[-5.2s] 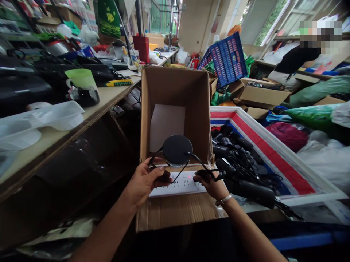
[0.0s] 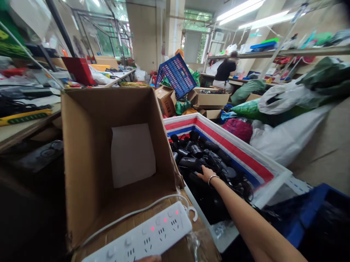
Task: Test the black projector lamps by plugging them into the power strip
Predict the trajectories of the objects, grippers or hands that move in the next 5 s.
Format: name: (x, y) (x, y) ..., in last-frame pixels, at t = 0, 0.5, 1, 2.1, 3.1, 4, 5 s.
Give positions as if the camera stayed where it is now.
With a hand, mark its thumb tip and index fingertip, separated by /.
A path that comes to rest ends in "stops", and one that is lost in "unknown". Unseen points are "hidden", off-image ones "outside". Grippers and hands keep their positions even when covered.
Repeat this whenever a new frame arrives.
black projector lamp: (200, 182) (237, 174) outside outside (83, 218) (115, 190) hidden
right hand: (197, 169)/(199, 167) (256, 161)/(254, 166) outside/(267, 234) outside/(219, 257) (153, 227)/(162, 232) (154, 221)/(163, 225) unknown

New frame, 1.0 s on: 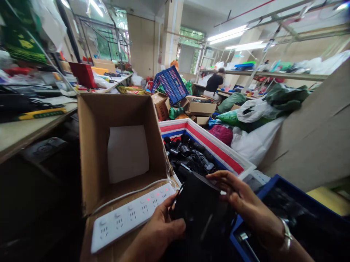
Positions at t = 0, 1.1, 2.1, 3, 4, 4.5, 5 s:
black projector lamp: (200, 210) (151, 202) (105, 181) (124, 168) outside outside outside
left hand: (186, 222)/(186, 194) (137, 226)/(140, 208) (83, 213)/(85, 206) (104, 192)/(107, 179) (93, 253)/(112, 240) unknown
right hand: (225, 192)/(211, 177) (194, 253)/(193, 209) (150, 193)/(155, 198) (150, 191)/(156, 196) unknown

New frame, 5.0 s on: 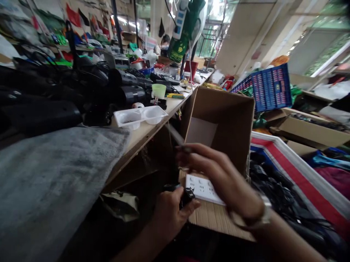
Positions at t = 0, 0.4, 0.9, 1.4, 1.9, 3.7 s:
black projector lamp: (174, 194) (202, 198) (214, 201) (218, 205) (210, 197) (204, 223)
yellow-handled pliers: (182, 144) (260, 232) (263, 233) (266, 232) (268, 230) (103, 163)
left hand: (201, 200)/(195, 203) (239, 223)/(219, 219) (251, 237)/(228, 224) (254, 238)/(234, 229) (243, 224)/(231, 221) (220, 200)/(212, 201)
right hand: (189, 158)/(177, 155) (262, 244)/(252, 220) (262, 243)/(253, 224) (263, 238)/(250, 225) (268, 239)/(261, 221) (205, 191)/(191, 184)

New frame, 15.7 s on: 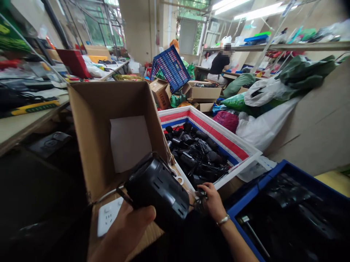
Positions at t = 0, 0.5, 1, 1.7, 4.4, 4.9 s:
black projector lamp: (159, 193) (111, 249) outside outside outside outside
right hand: (199, 192)/(196, 187) (206, 202)/(209, 197) outside/(176, 229) outside unknown

